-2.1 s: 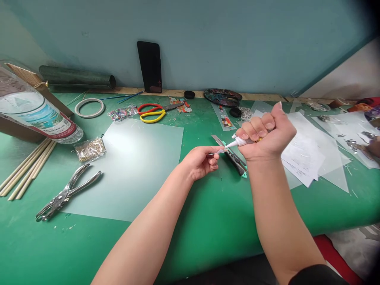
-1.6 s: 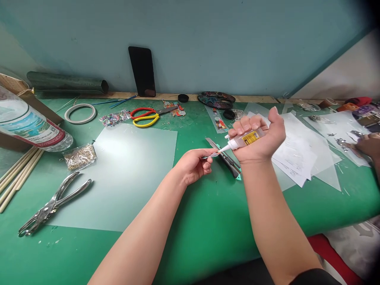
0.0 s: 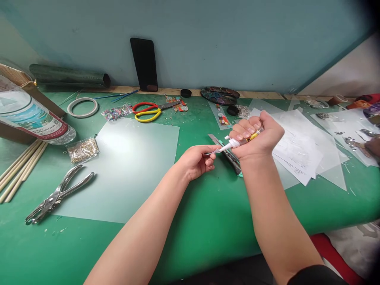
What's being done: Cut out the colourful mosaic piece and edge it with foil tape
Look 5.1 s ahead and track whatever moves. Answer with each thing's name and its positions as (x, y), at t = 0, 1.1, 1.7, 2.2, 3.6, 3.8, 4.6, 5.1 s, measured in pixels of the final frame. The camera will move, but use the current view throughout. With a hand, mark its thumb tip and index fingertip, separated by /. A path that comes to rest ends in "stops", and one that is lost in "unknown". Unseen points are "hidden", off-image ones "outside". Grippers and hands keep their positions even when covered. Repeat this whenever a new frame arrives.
small white glue bottle with yellow label: (242, 140) (244, 136) (236, 123) (204, 126) (205, 136) (207, 125) (185, 147) (185, 150)
colourful mosaic cut-out piece: (211, 153) (212, 153) (201, 154) (201, 154) (201, 154) (201, 154) (199, 158) (214, 159)
left hand: (216, 151)/(222, 148) (216, 150)/(221, 147) (195, 140)/(189, 135) (211, 136)/(207, 130) (205, 123)/(198, 119) (207, 101)/(201, 107) (169, 109)/(163, 137) (155, 100)/(157, 138)
right hand: (263, 108)/(259, 129) (261, 114)/(259, 127) (256, 100)/(252, 107) (207, 130)/(204, 114) (233, 145)/(227, 142) (231, 140)/(226, 138) (204, 158)/(198, 153) (214, 156)/(211, 154)

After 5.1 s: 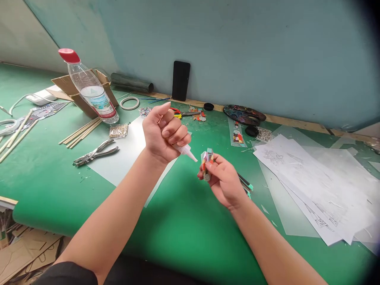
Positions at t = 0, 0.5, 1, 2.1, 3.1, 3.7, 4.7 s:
small white glue bottle with yellow label: (179, 145) (186, 149) (185, 149) (186, 150) (185, 150) (183, 149) (177, 138)
colourful mosaic cut-out piece: (207, 164) (199, 172) (201, 171) (202, 171) (201, 171) (201, 171) (211, 170)
left hand: (167, 102)/(159, 128) (184, 113)/(173, 132) (184, 114)/(173, 131) (184, 114)/(175, 131) (183, 117)/(173, 131) (182, 114)/(172, 130) (164, 117)/(162, 130)
right hand: (206, 159)/(207, 159) (196, 165)/(194, 162) (197, 166)/(196, 162) (199, 166)/(196, 161) (198, 167)/(196, 161) (198, 166)/(196, 159) (209, 166)/(201, 158)

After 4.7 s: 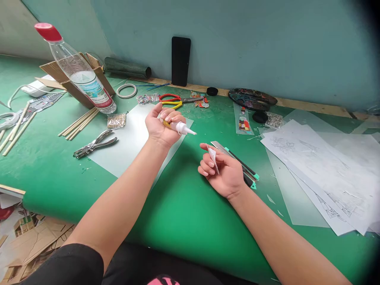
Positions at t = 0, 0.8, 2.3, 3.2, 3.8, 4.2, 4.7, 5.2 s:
small white glue bottle with yellow label: (177, 127) (194, 119) (196, 113) (201, 124) (205, 122) stops
colourful mosaic cut-out piece: (213, 160) (237, 143) (236, 140) (245, 135) (236, 141) (235, 143) stops
left hand: (162, 103)/(159, 117) (189, 107)/(187, 115) (201, 112)/(198, 109) (208, 135)/(200, 122) (222, 134)/(223, 115) (236, 142)/(231, 143) (237, 145)/(233, 145) (239, 142)/(234, 143)
right hand: (212, 155)/(202, 147) (242, 143)/(242, 147) (239, 143)/(235, 141) (242, 135)/(242, 131) (230, 143)/(229, 144) (225, 147)/(224, 148) (224, 147)/(224, 149) (224, 148)/(220, 148)

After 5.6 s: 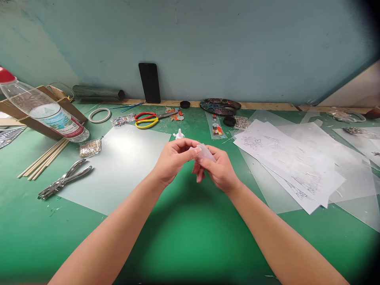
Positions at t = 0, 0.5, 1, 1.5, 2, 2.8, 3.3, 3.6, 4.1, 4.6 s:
colourful mosaic cut-out piece: (204, 153) (204, 153) (204, 155) (205, 157) (205, 160) (205, 162) (205, 158) (203, 153) (208, 143) (216, 136)
left hand: (203, 149)/(199, 150) (200, 148)/(198, 150) (202, 151)/(198, 151) (203, 155)/(199, 153) (205, 162)/(200, 160) (204, 166)/(202, 163) (201, 165)/(204, 154) (181, 136)/(185, 136) (173, 131)/(174, 141) (161, 128)/(170, 140)
right hand: (195, 158)/(194, 158) (193, 157)/(196, 159) (194, 159)/(196, 159) (196, 161)/(198, 159) (197, 163)/(200, 162) (199, 164)/(201, 163) (200, 162)/(201, 160) (204, 159)/(204, 149) (206, 157)/(211, 135) (212, 158)/(220, 129)

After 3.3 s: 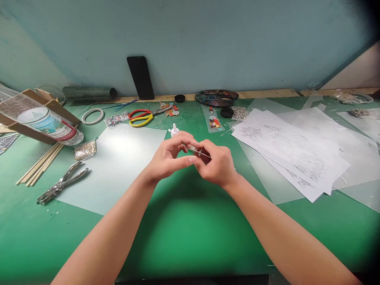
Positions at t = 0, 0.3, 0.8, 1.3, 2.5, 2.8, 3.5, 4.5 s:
colourful mosaic cut-out piece: (200, 153) (199, 147) (203, 137) (211, 129) (203, 135) (200, 137) (199, 139) (188, 148)
left hand: (196, 160)/(198, 148) (172, 131)/(177, 131) (163, 126)/(167, 137) (151, 124)/(162, 136) (179, 196)/(173, 179) (179, 199)/(172, 180) (179, 202)/(173, 184) (181, 197)/(186, 187)
right hand: (196, 157)/(197, 155) (200, 154)/(199, 144) (202, 151)/(204, 128) (208, 152)/(214, 121) (201, 154)/(204, 127) (200, 155)/(200, 130) (199, 155)/(199, 130) (193, 150)/(185, 141)

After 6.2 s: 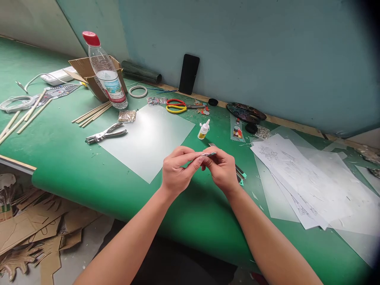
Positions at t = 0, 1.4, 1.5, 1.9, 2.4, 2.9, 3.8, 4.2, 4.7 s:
colourful mosaic cut-out piece: (206, 155) (208, 159) (207, 160) (205, 156) (197, 156) (191, 166) stops
left hand: (202, 157)/(207, 154) (207, 159)/(208, 159) (207, 158)/(208, 159) (192, 168)/(193, 161) (169, 160)/(175, 147) (188, 140)/(176, 132) (186, 137)/(169, 132) (186, 138)/(169, 133) (194, 144)/(173, 133)
right hand: (200, 157)/(202, 159) (207, 156)/(203, 160) (207, 156)/(203, 160) (204, 154)/(204, 158) (198, 157)/(202, 152) (190, 160)/(193, 163) (199, 151)/(197, 157) (191, 159)/(192, 163) (201, 152)/(200, 161)

